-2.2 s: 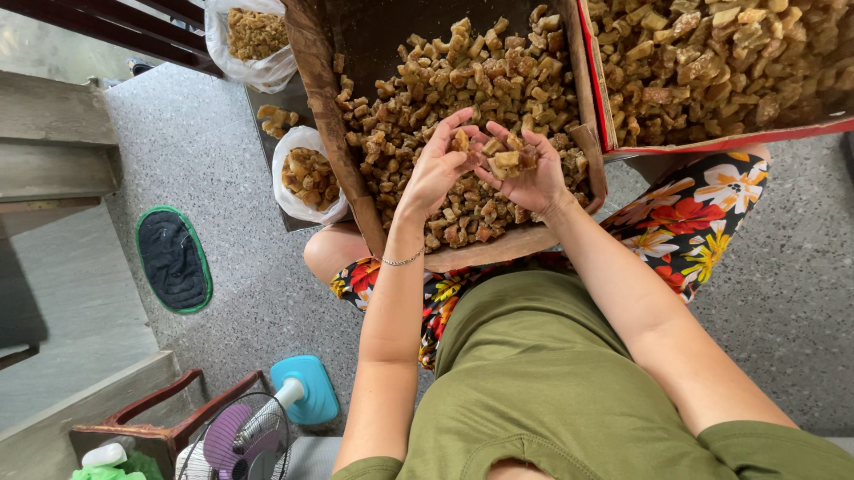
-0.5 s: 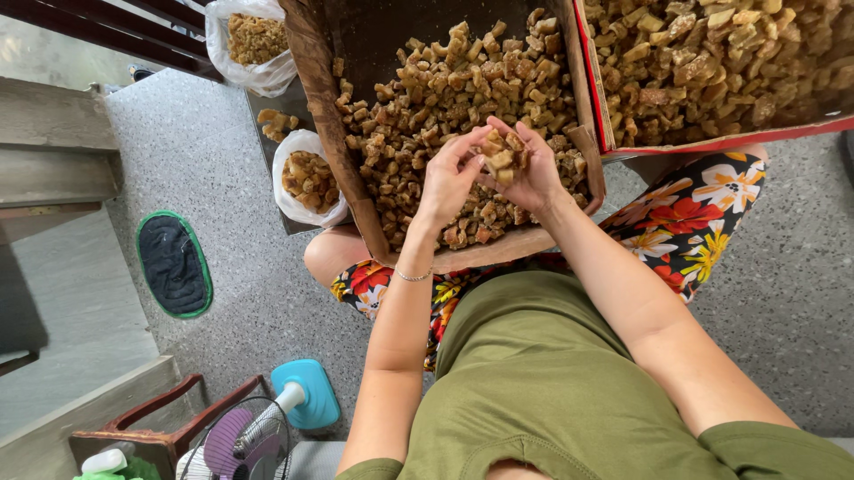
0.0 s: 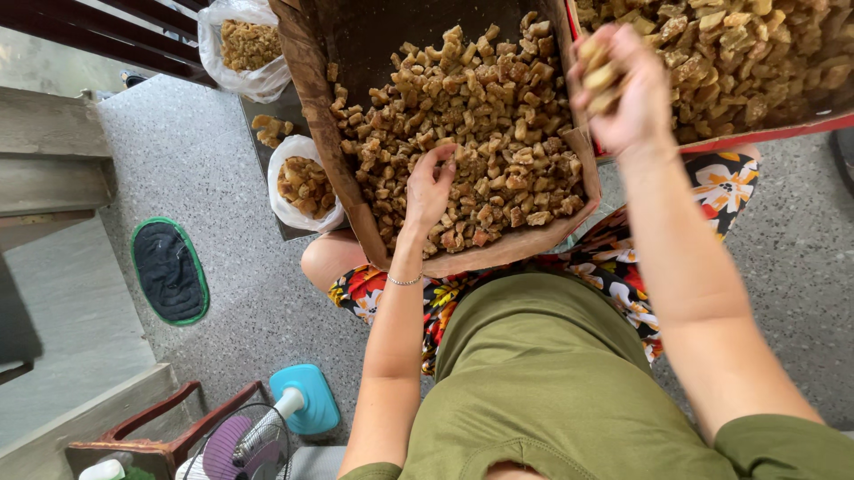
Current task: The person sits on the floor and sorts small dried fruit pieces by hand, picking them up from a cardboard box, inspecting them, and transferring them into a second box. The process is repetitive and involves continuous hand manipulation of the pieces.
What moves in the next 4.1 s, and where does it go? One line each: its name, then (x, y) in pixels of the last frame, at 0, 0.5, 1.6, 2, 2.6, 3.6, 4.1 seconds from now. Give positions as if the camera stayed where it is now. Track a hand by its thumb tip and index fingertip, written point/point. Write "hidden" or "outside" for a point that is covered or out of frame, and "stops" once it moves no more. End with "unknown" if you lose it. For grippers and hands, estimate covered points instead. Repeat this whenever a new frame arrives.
left hand: (451, 166)/(451, 145) (391, 131)/(360, 110) (473, 182)/(464, 132) (417, 158)/(425, 148) (445, 164)/(453, 152) (429, 159)/(433, 148) (460, 168)/(452, 146)
right hand: (626, 28)/(611, 37) outside (501, 127)/(469, 137) (515, 127)/(474, 136) (500, 143)/(470, 160) (480, 159)/(460, 164) (471, 157)/(462, 167)

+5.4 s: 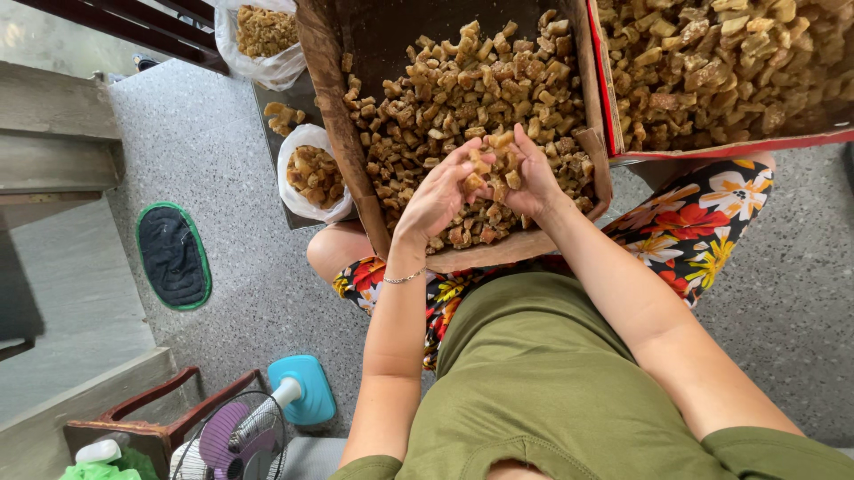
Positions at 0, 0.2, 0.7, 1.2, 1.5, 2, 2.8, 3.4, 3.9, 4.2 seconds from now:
handful of dried fruit pieces: (495, 167) (492, 172) (478, 175) (496, 162) (503, 173) (533, 158) (506, 171) stops
left hand: (468, 164)/(481, 140) (475, 171)/(476, 139) (463, 160)/(468, 146) (462, 160)/(469, 143) (493, 168)/(500, 138) (453, 184)/(434, 151) (484, 165)/(487, 151) (457, 143)/(472, 128) (486, 147)/(492, 134) (490, 176)/(503, 133)
right hand: (520, 128)/(486, 141) (505, 131)/(480, 146) (486, 154)/(476, 157) (513, 131)/(498, 131) (507, 140)/(488, 142) (552, 133)/(537, 130) (521, 137)/(496, 134) stops

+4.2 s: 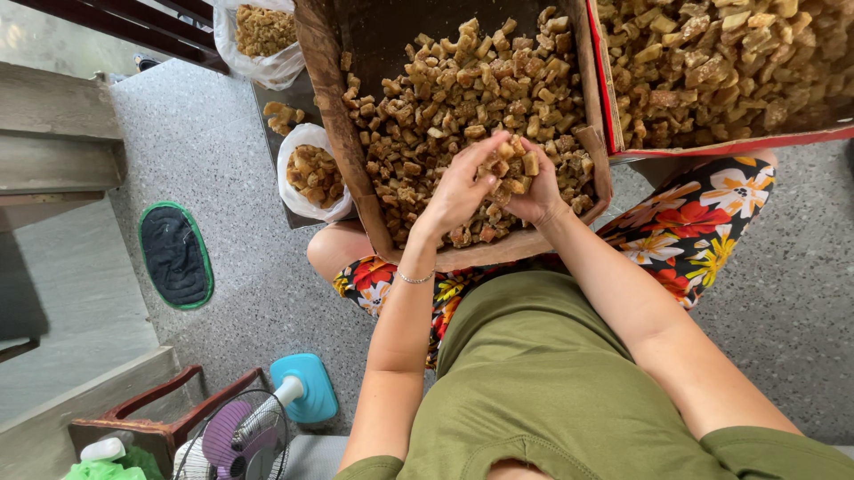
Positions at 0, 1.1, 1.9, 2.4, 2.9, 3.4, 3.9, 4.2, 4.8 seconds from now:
handful of dried fruit pieces: hidden hidden hidden hidden (514, 152) (497, 162) stops
left hand: (490, 176)/(503, 133) (500, 206)/(468, 160) (479, 184)/(479, 145) (467, 191)/(462, 159) (449, 155)/(452, 141) (483, 161)/(490, 142) (486, 161)/(487, 146) (480, 153)/(494, 141) (481, 158)/(474, 135)
right hand: (524, 137)/(494, 135) outside/(626, 13) (513, 199)/(512, 165) (499, 211)/(490, 186) (546, 128)/(518, 118) (518, 132)/(491, 130) (519, 130)/(485, 131) (515, 130)/(481, 133) (517, 132)/(493, 135)

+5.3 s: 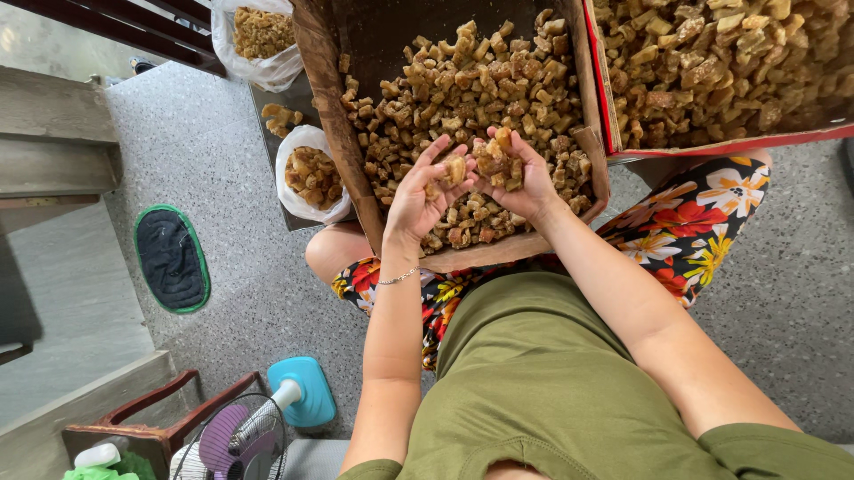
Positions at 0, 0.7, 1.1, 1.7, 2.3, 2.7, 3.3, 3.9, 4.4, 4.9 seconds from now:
handful of dried fruit pieces: (492, 161) (494, 171) (494, 171) (493, 168) (497, 167) (581, 93) hidden hidden hidden hidden
pile of dried fruit pieces: (468, 124) (468, 124) (468, 124) (468, 124) (468, 124) (468, 124) (468, 124) (463, 136) (477, 137) (453, 97)
left hand: (439, 164)/(447, 136) (455, 137)/(472, 128) (450, 154)/(451, 122) (471, 164)/(472, 125) (468, 158)/(462, 124) (486, 204)/(454, 167) (478, 197)/(455, 171) (388, 106)/(378, 98) (425, 94)/(404, 71) (432, 153)/(430, 131)
right hand: (517, 133)/(491, 129) (514, 133)/(482, 140) (515, 134)/(478, 135) (517, 135)/(483, 135) (519, 133)/(488, 135) (605, 52)/(585, 49) unknown

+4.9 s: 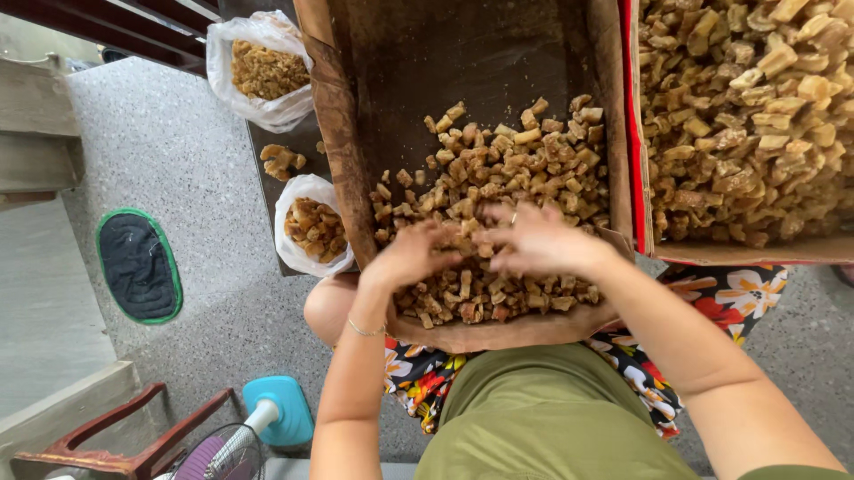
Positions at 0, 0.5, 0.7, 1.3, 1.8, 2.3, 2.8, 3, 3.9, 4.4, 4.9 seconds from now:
handful of dried fruit pieces: hidden hidden hidden hidden hidden (565, 232) (559, 268) (544, 275) (525, 286) (515, 292) (525, 298)
pile of dried fruit pieces: (494, 209) (494, 234) (494, 234) (496, 232) (496, 245) (505, 239) (506, 259) stops
left hand: (459, 247)/(454, 216) (509, 137)/(500, 127) (505, 176)/(499, 171) (441, 218)/(438, 196) (449, 193)/(438, 174) (467, 222)/(451, 208) (467, 264)/(475, 258) (471, 260)/(486, 273) (484, 260)/(503, 244) (481, 263)/(495, 244) (520, 282)/(523, 249)
right hand: (494, 257)/(482, 228) (516, 158)/(529, 143) (507, 198)/(513, 176) (519, 116)/(509, 85) (535, 141)/(529, 131) (568, 220)/(556, 210) (569, 233)/(544, 241) (582, 233)/(537, 247) (541, 252)/(511, 239) (565, 252)/(507, 247) (554, 253)/(508, 250)

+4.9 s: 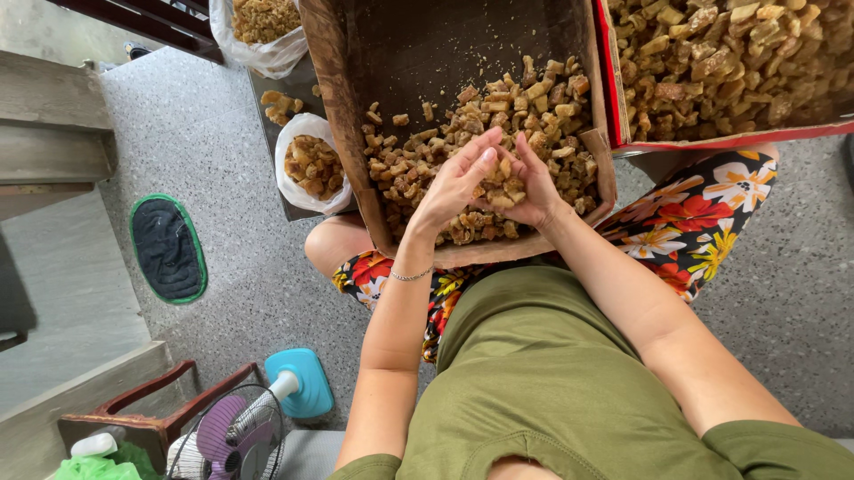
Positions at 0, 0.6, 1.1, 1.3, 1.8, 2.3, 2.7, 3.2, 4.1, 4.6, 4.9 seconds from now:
handful of dried fruit pieces: (500, 183) (636, 67) hidden hidden hidden hidden hidden hidden hidden hidden hidden
handful of dried fruit pieces: hidden hidden hidden hidden (438, 163) (490, 153) (493, 161) (490, 171) (502, 156) (527, 140) (512, 151)
left hand: (489, 152)/(494, 129) (455, 185)/(443, 153) (490, 167)/(493, 137) (460, 170)/(466, 147) (431, 160)/(435, 143) (449, 153)/(449, 144) (488, 158)/(489, 143) (449, 131)/(468, 127) (451, 148)/(452, 133) (460, 200)/(457, 172) (454, 180)/(453, 154)
right hand: (527, 135)/(485, 143) (701, 7)/(652, 31) outside (504, 157)/(495, 138) (499, 173)/(485, 149) (515, 143)/(503, 140) (535, 111)/(484, 124) (516, 123)/(475, 138) (513, 128)/(491, 126) (559, 102)/(529, 97) (539, 113)/(509, 116)

